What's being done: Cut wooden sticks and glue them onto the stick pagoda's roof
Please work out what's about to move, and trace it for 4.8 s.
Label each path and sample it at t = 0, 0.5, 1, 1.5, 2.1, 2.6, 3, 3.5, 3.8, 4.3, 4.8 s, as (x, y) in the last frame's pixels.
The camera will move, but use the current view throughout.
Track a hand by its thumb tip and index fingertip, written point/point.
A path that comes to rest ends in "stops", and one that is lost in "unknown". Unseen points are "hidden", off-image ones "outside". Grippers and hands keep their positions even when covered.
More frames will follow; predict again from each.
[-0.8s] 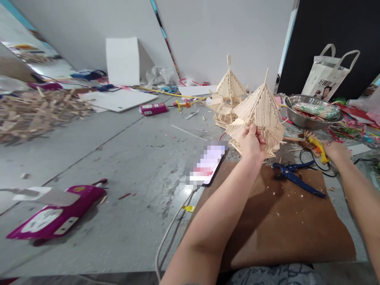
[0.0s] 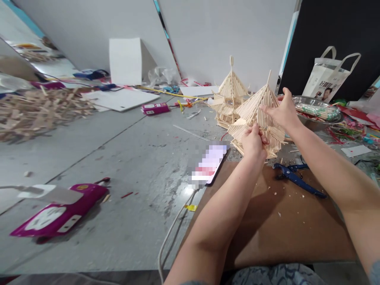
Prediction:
left hand: (256, 122)/(257, 129) (257, 122)/(258, 130) (256, 121)/(257, 129) (256, 123)/(257, 129) (256, 121)/(258, 128) (257, 122)/(259, 128) (254, 121)/(259, 128) (251, 125)/(263, 128) (274, 137)/(277, 142) (292, 186)/(294, 190) (288, 190)/(287, 189)
right hand: (265, 105)/(278, 85) (257, 108)/(279, 87) (258, 107)/(276, 86) (258, 106)/(278, 88) (258, 110)/(278, 88) (258, 113)/(278, 89) (263, 110)/(280, 89) (270, 111)/(286, 92) (311, 131)/(306, 134) (304, 157)/(305, 166) (306, 154)/(304, 162)

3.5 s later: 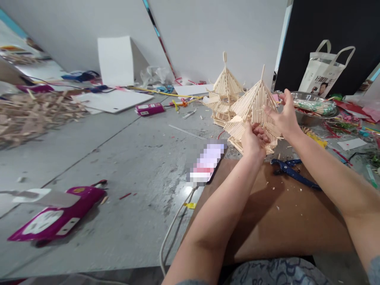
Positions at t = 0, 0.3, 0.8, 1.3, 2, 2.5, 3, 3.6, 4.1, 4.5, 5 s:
short wooden stick: hidden hidden hidden hidden hidden hidden hidden (277, 134) (263, 123) (252, 119) (251, 117)
left hand: (247, 121)/(258, 124) (270, 132)/(273, 138) (289, 181)/(291, 185) (286, 184)/(285, 184) (277, 177)/(277, 178) (258, 163)/(259, 162) (259, 160)/(259, 160) (278, 137)/(275, 143) (261, 125)/(260, 133) (251, 121)/(250, 126) (251, 119)/(250, 124)
right hand: (265, 107)/(280, 88) (306, 126)/(301, 129) (301, 151)/(302, 161) (303, 148)/(301, 157) (282, 154)/(279, 154) (292, 149)/(288, 149) (287, 150)/(285, 152) (274, 134)/(275, 135) (274, 115)/(274, 113) (276, 127)/(276, 130) (276, 133)/(276, 136)

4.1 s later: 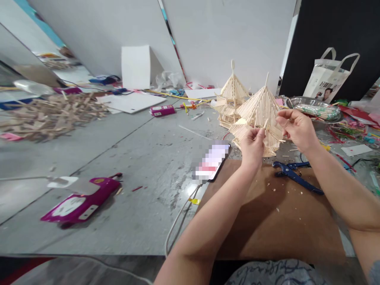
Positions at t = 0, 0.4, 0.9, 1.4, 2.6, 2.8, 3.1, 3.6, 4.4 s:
short wooden stick: (265, 125) (255, 121) (254, 120) (254, 118) (278, 177) (278, 175) (272, 171) (270, 175) (267, 182)
long wooden stick: hidden hidden hidden hidden hidden hidden hidden (301, 156) (254, 127)
left hand: (264, 128)/(262, 135) (255, 123)/(254, 128) (255, 122)/(254, 126) (254, 119)/(254, 124) (275, 177)/(272, 178) (273, 174)/(271, 176) (268, 170)/(266, 173) (277, 157)/(279, 165) (254, 133)/(255, 131)
right hand: (276, 118)/(276, 117) (277, 130)/(278, 133) (278, 135)/(278, 138) (275, 138)/(277, 141) (294, 148)/(293, 149) (295, 148)/(293, 149) (292, 147)/(290, 147) (300, 181)/(296, 182) (269, 165)/(264, 162)

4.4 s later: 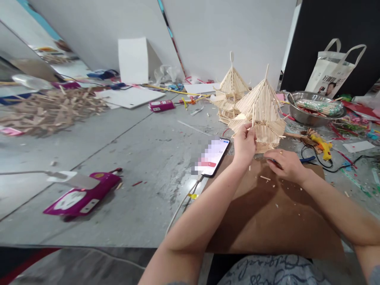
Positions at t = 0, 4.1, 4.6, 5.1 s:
blue cutting pliers: (305, 161) (321, 146) (325, 154) (320, 157)
long wooden stick: (253, 123) (271, 154) (280, 160) (286, 164)
left hand: (254, 129)/(254, 127) (273, 156)/(272, 162) (281, 164)/(279, 168) (287, 168)/(285, 173)
right hand: (268, 162)/(263, 158) (317, 159)/(316, 160) (322, 166)/(317, 159) (311, 172)/(301, 165)

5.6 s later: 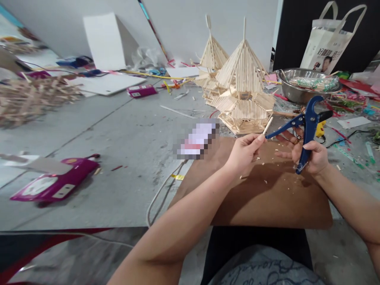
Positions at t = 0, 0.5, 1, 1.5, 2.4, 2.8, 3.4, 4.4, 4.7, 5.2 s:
blue cutting pliers: (309, 123) (319, 119) (292, 136) (280, 144) (279, 147) (278, 146) (279, 146) (277, 142) (283, 148) (287, 144)
long wooden stick: (264, 133) (277, 147) (260, 132) (269, 140) (272, 142) (272, 140) (274, 141) (268, 136) (267, 144) (261, 144)
left hand: (267, 137)/(266, 145) (280, 147)/(276, 157) (263, 135)/(262, 143) (272, 142)/(269, 151) (271, 146)/(263, 158) (269, 145)/(265, 154) (272, 146)/(266, 156) (266, 141)/(265, 148) (262, 150)/(262, 154) (255, 148)/(255, 151)
right hand: (303, 147)/(291, 138) (310, 145)/(295, 134) (295, 150)/(290, 130) (288, 159)/(278, 140) (287, 161)/(278, 145) (287, 161)/(280, 147) (287, 160)/(280, 143) (283, 156)/(281, 147) (286, 159)/(291, 163) (284, 154)/(291, 156)

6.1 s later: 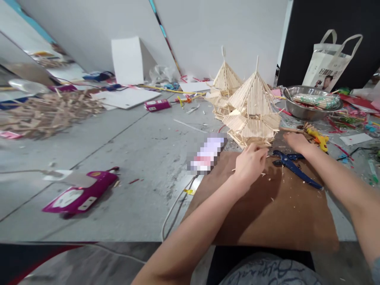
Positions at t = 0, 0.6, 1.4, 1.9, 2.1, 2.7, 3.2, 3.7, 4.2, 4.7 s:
yellow hot glue gun: (318, 138) (318, 138) (318, 138) (318, 138) (315, 137) (324, 122) (334, 102) (271, 93) (263, 98) (265, 97)
short wooden stick piece: (280, 138) (272, 132) (246, 109) stops
left hand: (265, 154)/(268, 152) (270, 134)/(271, 136) (247, 112)/(249, 119) (246, 113)/(248, 118) (244, 110)/(245, 115) (243, 114)/(245, 118) stops
right hand: (288, 138)/(285, 140) (271, 132)/(270, 132) (294, 135)/(293, 137) (301, 137)/(300, 139) (313, 135)/(312, 136) unknown

